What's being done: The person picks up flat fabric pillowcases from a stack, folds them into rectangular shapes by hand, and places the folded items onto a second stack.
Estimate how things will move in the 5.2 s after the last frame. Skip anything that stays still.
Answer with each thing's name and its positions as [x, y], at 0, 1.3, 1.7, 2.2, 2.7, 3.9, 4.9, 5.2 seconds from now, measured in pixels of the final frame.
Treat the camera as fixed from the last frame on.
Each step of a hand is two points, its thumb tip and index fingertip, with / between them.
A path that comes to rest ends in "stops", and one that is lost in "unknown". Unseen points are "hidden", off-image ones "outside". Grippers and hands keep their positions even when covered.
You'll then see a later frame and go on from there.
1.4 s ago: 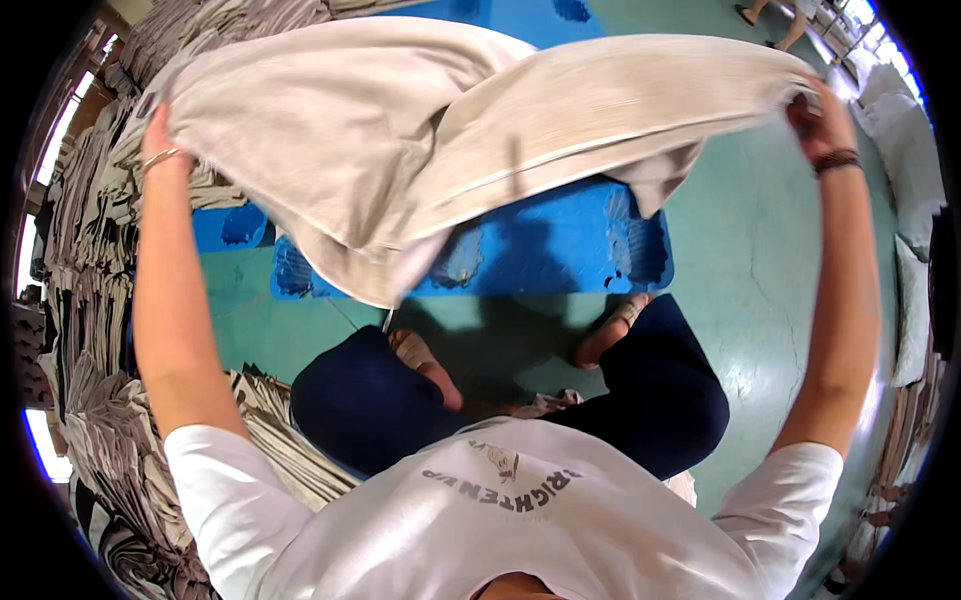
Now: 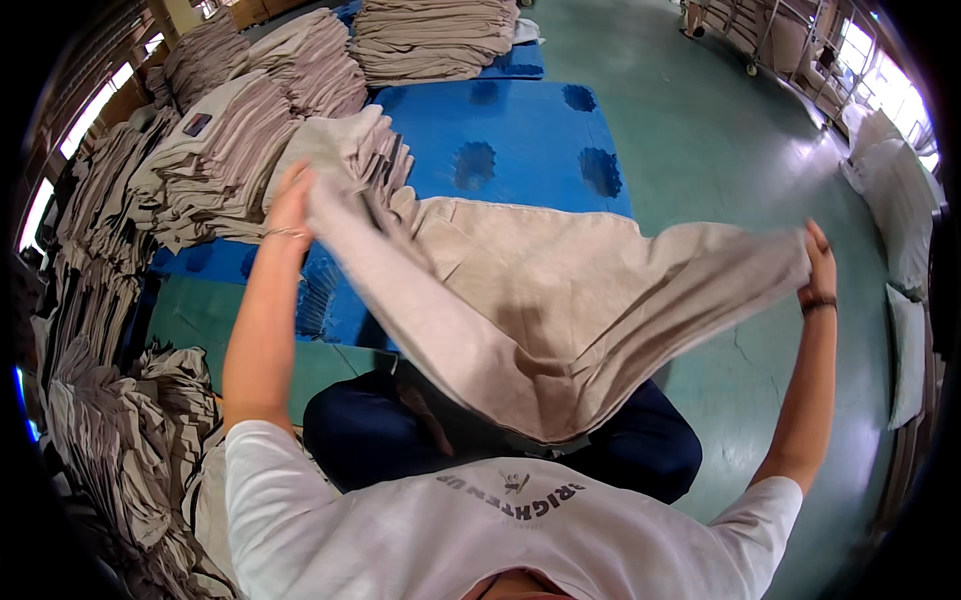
beige fabric pillowcase with black trim: [541, 307] [536, 247] [488, 176] [455, 185] [550, 240] [514, 279] [502, 300] [504, 282]
small metal thread snips: hidden hidden hidden hidden [826, 188] hidden [702, 316] hidden
left hand: [312, 170]/[312, 157] [468, 53]/[474, 51] outside outside [313, 54]/[311, 50] [376, 353]/[374, 347] [306, 280]/[313, 283] [359, 234]/[355, 240]
right hand: [806, 238]/[804, 223] [544, 369]/[542, 350] [507, 308]/[487, 320] [630, 304]/[619, 286] [803, 172]/[800, 186] [636, 383]/[633, 382] [691, 309]/[680, 312] [637, 277]/[647, 271]

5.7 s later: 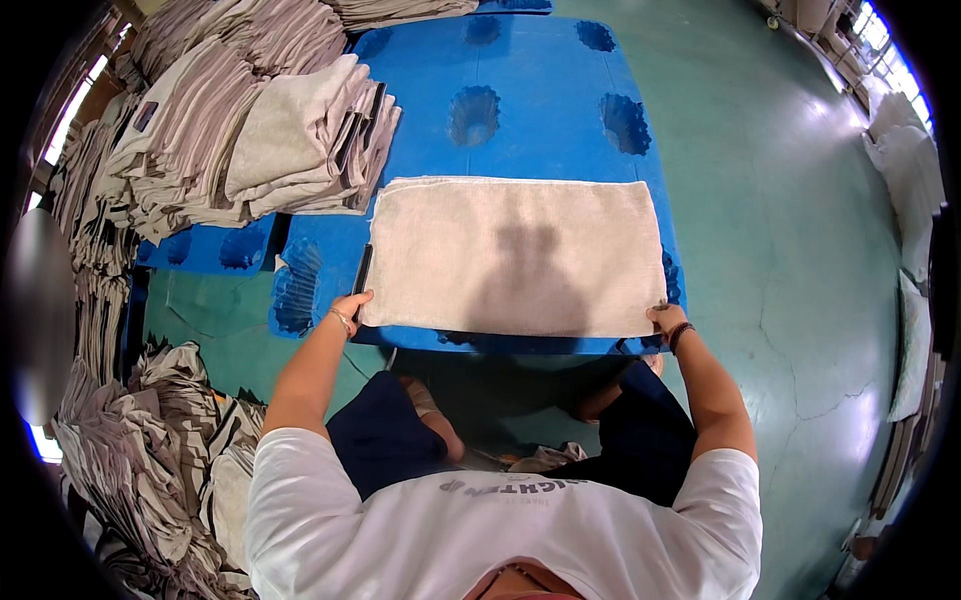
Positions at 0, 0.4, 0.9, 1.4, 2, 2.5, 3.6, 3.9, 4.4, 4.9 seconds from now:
beige fabric pillowcase with black trim: [514, 256] [508, 281] [528, 268] [543, 275] [540, 289] [526, 281] [534, 284] [525, 292] [408, 99] [263, 106]
small metal thread snips: hidden hidden hidden hidden hidden [556, 314] hidden hidden [623, 329] [636, 358]
left hand: [370, 293]/[367, 296] [361, 349]/[368, 326] [496, 276]/[506, 214] [598, 368]/[611, 327] [497, 283]/[467, 254] [551, 303]/[549, 264] [495, 339]/[490, 343] [485, 324]/[502, 323] [338, 79]/[356, 74] [279, 134]/[288, 134]
right hand: [645, 311]/[651, 315] [523, 294]/[512, 281] [496, 271]/[489, 262] [618, 285]/[624, 273] [584, 307]/[597, 311] [551, 322]/[543, 304] [617, 300]/[625, 299] [622, 311]/[623, 317] [614, 290]/[600, 302] [623, 331]/[615, 336]

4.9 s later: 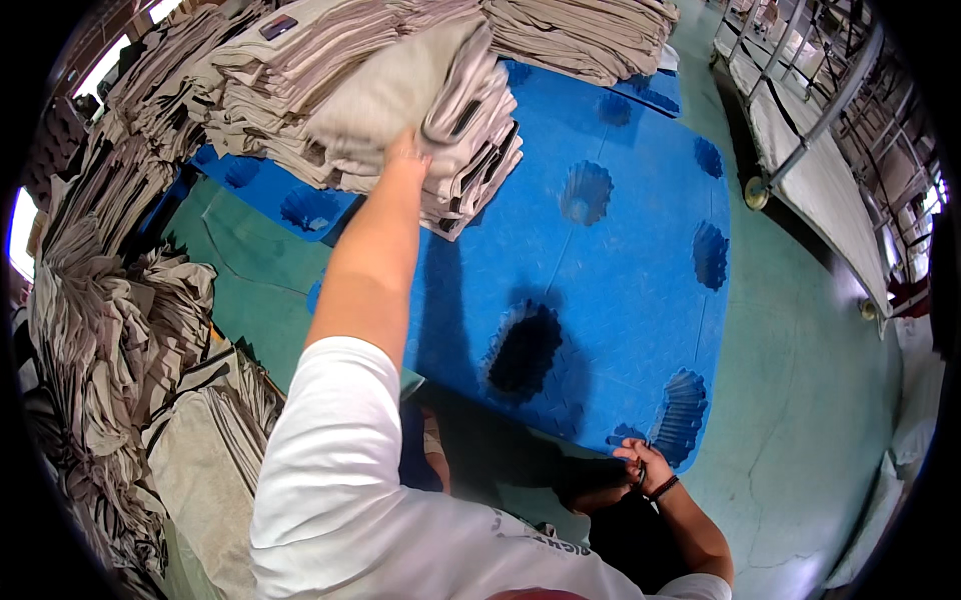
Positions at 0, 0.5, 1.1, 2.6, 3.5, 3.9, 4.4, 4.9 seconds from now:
beige fabric pillowcase with black trim: [408, 87] [406, 110] stops
beige fabric pillowcase with black zipper: [210, 480] [210, 480] [222, 506] [167, 462] [777, 139] [693, 267] [620, 304] [592, 314]
small metal thread snips: [640, 469] [639, 464] [623, 430] hidden hidden hidden hidden hidden
left hand: [408, 122]/[415, 127] [434, 235]/[435, 233] [309, 529]/[284, 509] unknown
right hand: [639, 442]/[629, 445] [633, 436]/[627, 436] [612, 422]/[606, 421] [357, 414]/[319, 345] unknown

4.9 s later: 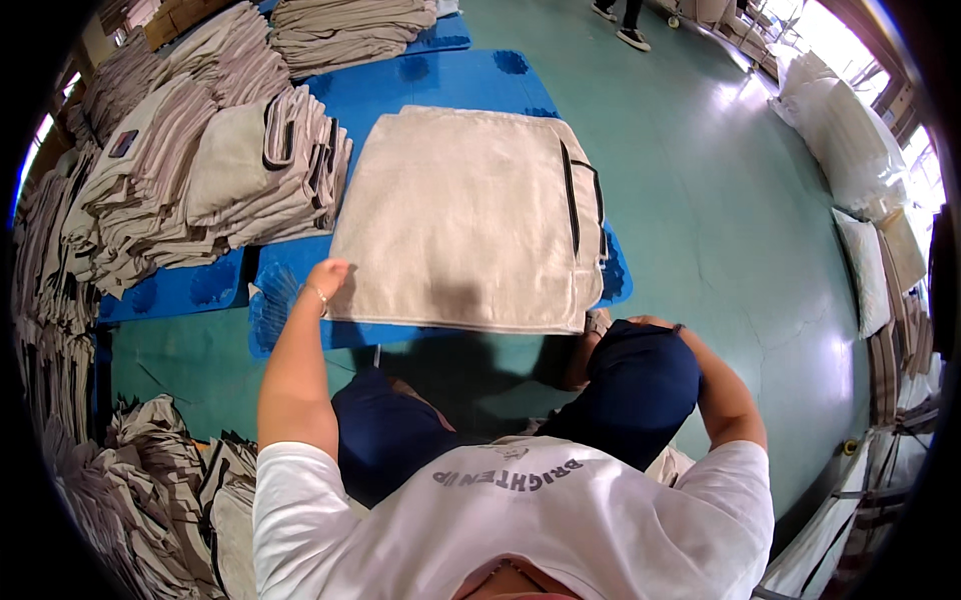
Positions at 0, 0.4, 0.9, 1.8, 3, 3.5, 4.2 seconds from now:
beige fabric pillowcase with black zipper: [466, 222] [473, 220] [478, 224] [488, 251] [481, 251] [479, 248] [498, 241]
left hand: [345, 270]/[348, 267] [432, 341]/[438, 329] [511, 342]/[537, 312] [527, 312]/[528, 278] [522, 263]/[512, 229] [525, 263]/[511, 232] [567, 280]/[571, 241]
right hand: [624, 355]/[625, 358] [616, 374]/[618, 378] [602, 271]/[598, 279] [543, 273]/[551, 255] [547, 221]/[546, 224] [632, 277]/[638, 280] [615, 242]/[614, 239]

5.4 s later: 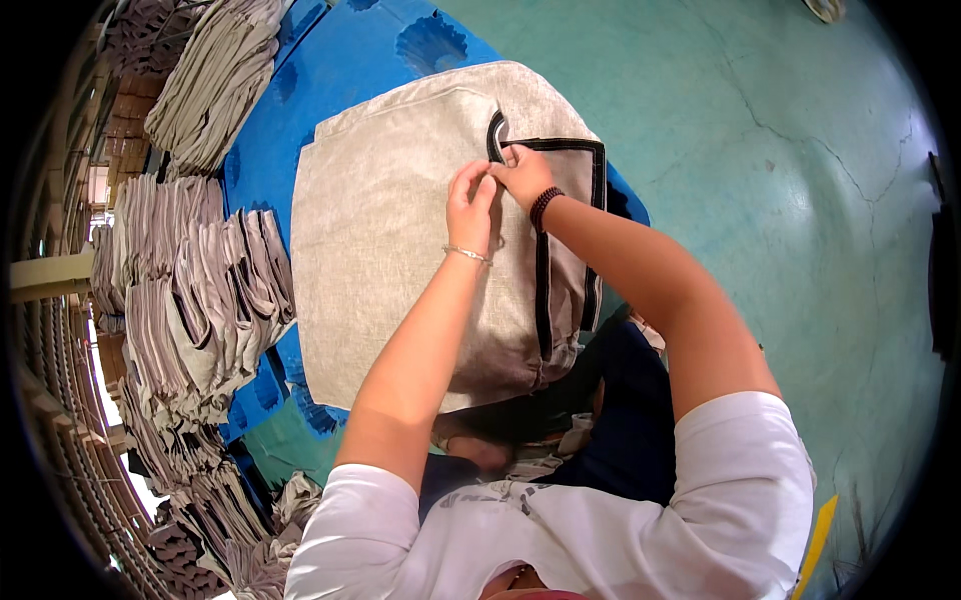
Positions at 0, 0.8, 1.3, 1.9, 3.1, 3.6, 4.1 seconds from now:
beige fabric pillowcase with black zipper: [438, 232] [438, 237] [436, 239] [446, 238] [434, 253] [429, 240] [433, 248]
left hand: [489, 180]/[485, 165] [456, 218]/[411, 196] [455, 212]/[420, 196] [455, 273]/[434, 260] [499, 283]/[485, 253] [525, 226]/[525, 187] [420, 186]/[389, 151]
right hand: [491, 169]/[500, 164] [462, 209]/[456, 195] [477, 174]/[477, 181] [643, 204]/[644, 203] [537, 290]/[513, 259] [544, 294]/[520, 276] [547, 303]/[528, 290]

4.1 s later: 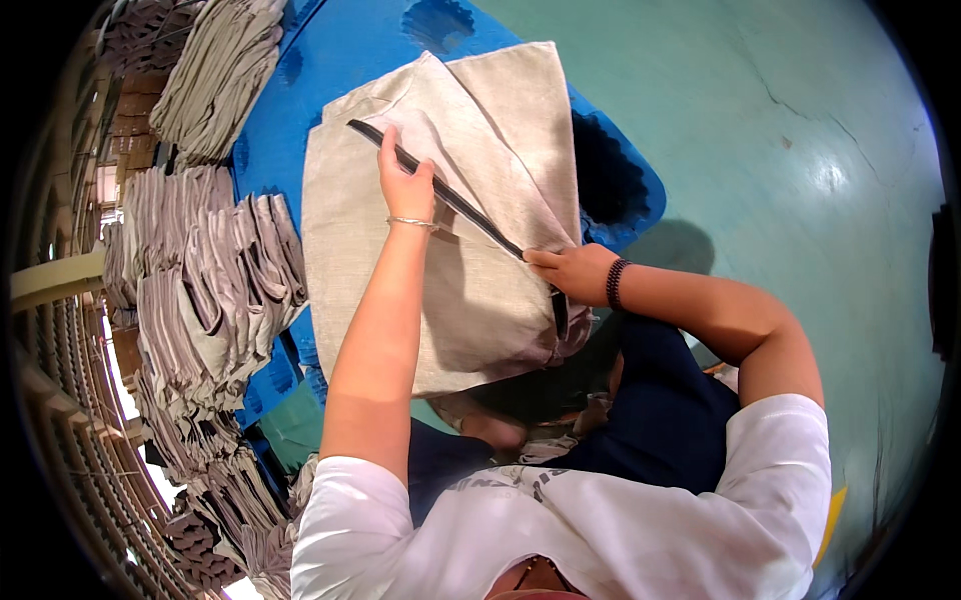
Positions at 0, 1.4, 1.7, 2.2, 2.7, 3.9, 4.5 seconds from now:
left hand: [427, 162]/[394, 128] [507, 238]/[490, 214] [526, 218]/[521, 211] [518, 223]/[519, 225] [518, 223]/[519, 227] [510, 228]/[513, 229] [506, 233]/[509, 239]
right hand: [561, 278]/[541, 266] [571, 267]/[558, 245] [571, 271]/[557, 247] [570, 238]/[558, 217] [558, 249]/[543, 219] [550, 248]/[536, 220] [550, 248]/[535, 228]

